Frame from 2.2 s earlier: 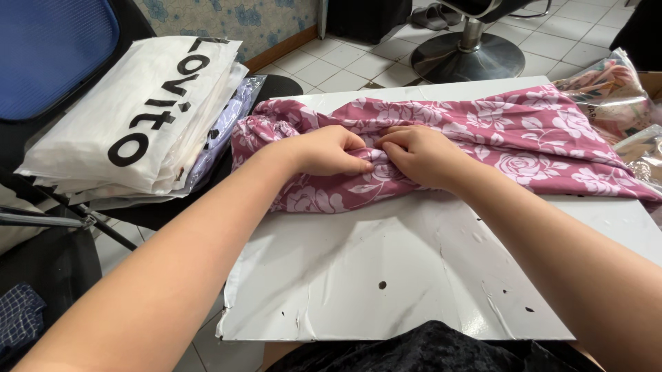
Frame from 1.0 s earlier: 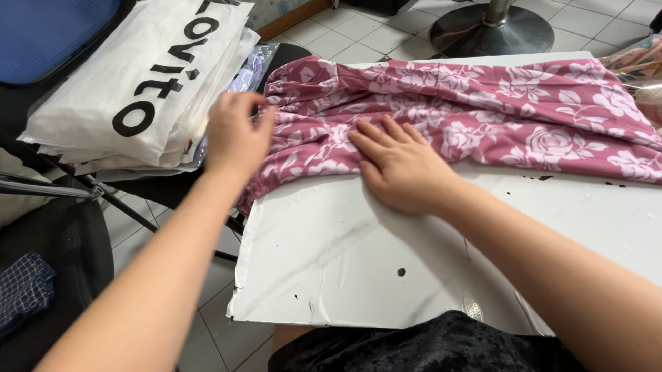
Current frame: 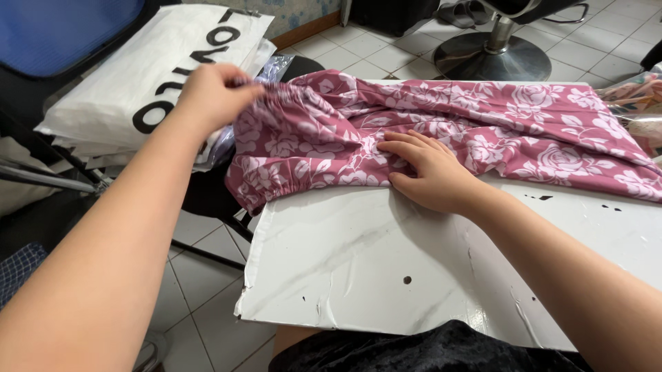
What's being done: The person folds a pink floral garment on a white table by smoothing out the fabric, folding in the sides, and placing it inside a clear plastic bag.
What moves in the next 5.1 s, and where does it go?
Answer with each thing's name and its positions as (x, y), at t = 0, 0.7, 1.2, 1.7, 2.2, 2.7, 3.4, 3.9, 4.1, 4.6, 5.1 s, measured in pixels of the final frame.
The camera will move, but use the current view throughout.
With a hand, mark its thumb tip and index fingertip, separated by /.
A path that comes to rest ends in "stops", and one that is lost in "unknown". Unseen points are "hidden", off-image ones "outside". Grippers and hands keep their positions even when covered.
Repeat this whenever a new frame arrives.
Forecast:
pink floral garment: (440, 129) (430, 131) (423, 140) (439, 140) (428, 144) (439, 139) (454, 142) (437, 147) (436, 142) (464, 138) (470, 133)
left hand: (258, 98)/(252, 95) (317, 121)/(307, 118) (322, 77)/(315, 81) (332, 104)/(313, 87) (362, 145)/(340, 107) (358, 145)/(343, 114) (328, 123)/(323, 110) (353, 119)/(351, 94) (360, 86)/(356, 65) (390, 89)/(366, 75) (351, 51)/(339, 46)
right hand: (396, 179)/(381, 147) (350, 102)/(336, 92) (347, 16)/(345, 19) (367, 70)/(368, 53) (397, 30)/(395, 22) (372, 106)/(358, 85) (355, 149)/(347, 134) (403, 72)/(417, 70) (403, 69)/(400, 57) (429, 102)/(430, 91) (440, 118)/(444, 96)

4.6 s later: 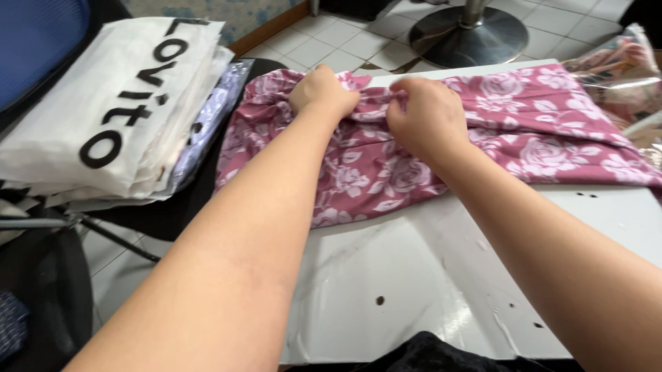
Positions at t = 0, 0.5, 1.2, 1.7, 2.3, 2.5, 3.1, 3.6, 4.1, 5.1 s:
pink floral garment: (434, 139) (442, 132) (441, 136) (413, 137) (404, 140) (402, 140) (407, 138) (403, 135) (408, 142) (412, 146)
left hand: (353, 94)/(328, 81) (309, 56)/(297, 51) (272, 35)/(275, 35) (224, 127)/(236, 119) (245, 142)/(271, 136) (197, 147)/(232, 125) (248, 134)/(236, 110) (318, 125)/(293, 93) (326, 142)/(294, 106) (255, 170)/(248, 164)
right hand: (392, 107)/(392, 94) (406, 122)/(409, 96) (411, 129)/(416, 103) (406, 128)/(410, 101) (283, 127)/(275, 160) (310, 108)/(301, 115) (377, 122)/(385, 114) (419, 106)/(427, 80) (344, 140)/(346, 98) (357, 157)/(361, 113)

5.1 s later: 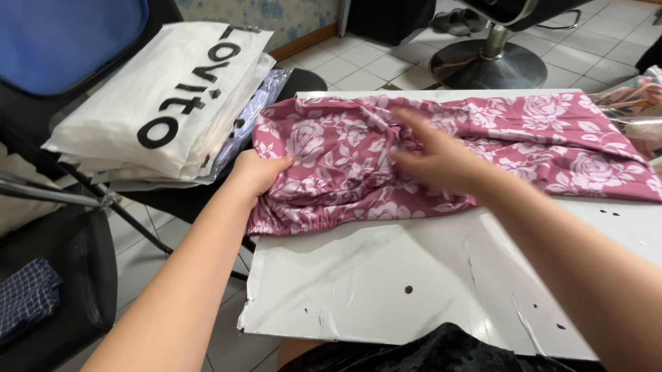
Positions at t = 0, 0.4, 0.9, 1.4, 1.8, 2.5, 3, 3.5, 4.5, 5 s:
pink floral garment: (440, 150) (432, 152) (427, 146) (451, 145) (446, 144) (443, 147) (469, 149) (363, 136) (427, 138) (393, 128)
left hand: (291, 159)/(283, 154) (276, 134)/(271, 130) (263, 82)/(258, 73) (364, 125)/(365, 111) (363, 138)/(362, 134) (337, 141)/(339, 137) (381, 118)/(384, 114) (247, 31)/(263, 38) (491, 67)/(486, 76) (379, 125)/(366, 108)
right hand: (394, 150)/(399, 112) (496, 140)/(495, 118) (395, 139)/(408, 117) (479, 149)/(491, 123) (464, 150)/(477, 123) (578, 147)/(627, 150) outside (406, 69)/(400, 59) (509, 124)/(509, 117) (519, 97)/(534, 74)

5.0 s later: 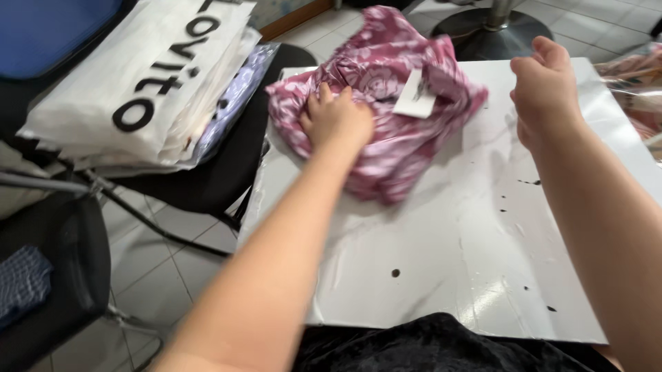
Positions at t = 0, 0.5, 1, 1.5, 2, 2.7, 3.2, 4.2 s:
pink floral garment: (378, 109) (398, 121) (395, 111) (399, 126) (419, 123) (431, 205) (414, 195) (418, 202)
left hand: (363, 106)/(349, 88) (328, 115)/(310, 114) (316, 111)/(302, 114) (336, 130)/(321, 126) (386, 82)/(385, 61) (372, 127)/(355, 98) (316, 92)/(316, 92) (359, 120)/(349, 125)
right hand: (510, 67)/(527, 41) (454, 84)/(477, 75) (464, 101)/(498, 80) (454, 134)/(451, 110) (431, 82)/(429, 61) (454, 114)/(456, 96) (424, 123)/(440, 85) (422, 119)/(439, 87)

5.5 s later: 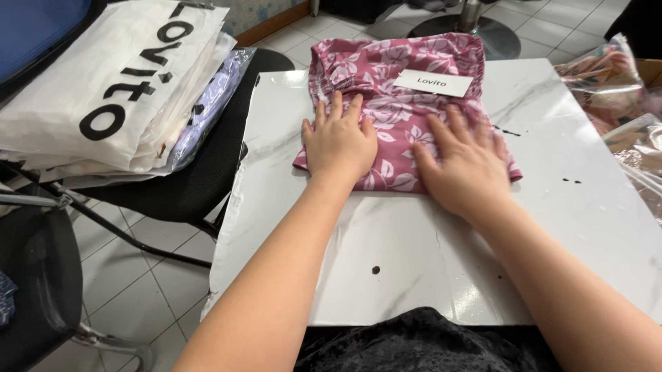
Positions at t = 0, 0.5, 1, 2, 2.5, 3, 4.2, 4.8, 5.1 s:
pink floral garment: (401, 116) (399, 129) (406, 156) (418, 161) stops
clear plastic bag: (639, 165) (639, 165) (639, 165) outside outside (327, 54) (416, 76) (402, 72) (388, 90)
left hand: (367, 122)/(358, 96) (366, 133)/(359, 106) (352, 129)/(352, 101) (589, 171)/(580, 132) (509, 56)/(508, 73) (295, 100)/(300, 86) (288, 127)/(288, 126) (244, 103)/(265, 110) (266, 110)/(288, 126)
right hand: (415, 148)/(434, 114) (415, 125)/(434, 84) (415, 157)/(423, 130) (592, 202)/(600, 212) (564, 71)/(552, 54) (433, 64)/(430, 58) (520, 83)/(490, 90) (521, 91)/(500, 96) (485, 99)/(478, 102)

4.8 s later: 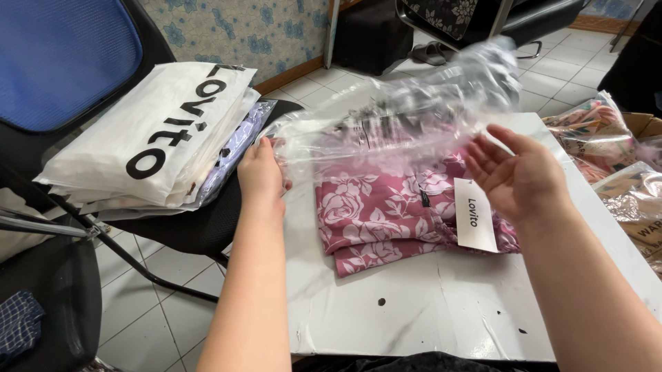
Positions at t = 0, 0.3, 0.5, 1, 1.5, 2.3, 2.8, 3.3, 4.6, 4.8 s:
clear plastic bag: (398, 119) (387, 134) (388, 136) (406, 123) (354, 183) (369, 201) (371, 210) (363, 170) (440, 120) (427, 118)
left hand: (263, 138)/(281, 144) (282, 144)/(300, 159) (294, 148)/(309, 160) (293, 165)/(267, 144) (375, 93)/(371, 97) (330, 88)/(335, 105) (323, 97)/(333, 107) (282, 93)/(295, 104) (331, 120)/(344, 140) (370, 125)/(373, 141)
right hand: (511, 131)/(493, 134) (479, 138)/(473, 139) (448, 155)/(455, 151) (463, 138)/(460, 130) (419, 167)/(417, 149) (501, 139)/(500, 130) (499, 139)/(483, 138) (506, 137)/(500, 127) (463, 146)/(456, 144) (429, 146)/(424, 142)

